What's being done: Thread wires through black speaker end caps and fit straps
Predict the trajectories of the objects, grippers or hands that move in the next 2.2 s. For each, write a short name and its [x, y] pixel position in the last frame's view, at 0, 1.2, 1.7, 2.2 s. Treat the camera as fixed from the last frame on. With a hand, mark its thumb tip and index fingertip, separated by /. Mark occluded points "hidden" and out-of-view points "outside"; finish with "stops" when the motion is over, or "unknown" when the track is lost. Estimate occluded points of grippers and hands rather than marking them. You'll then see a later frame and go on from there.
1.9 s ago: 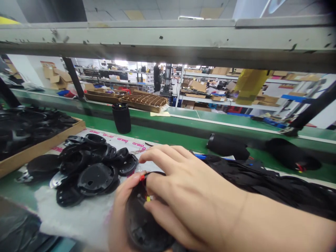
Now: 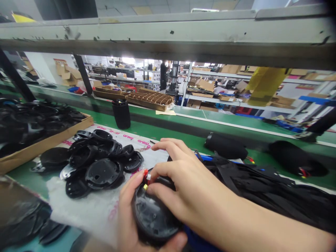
black round end cap with strap loop: [156, 210] [161, 206] [159, 213] [158, 219]
right hand: [149, 181]/[146, 188] [163, 180]/[165, 185] [164, 190]/[159, 215] [161, 225]/[162, 219]

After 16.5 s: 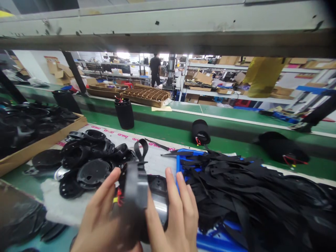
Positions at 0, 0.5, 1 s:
black round end cap with strap loop: [134, 203] [151, 205] [149, 208]

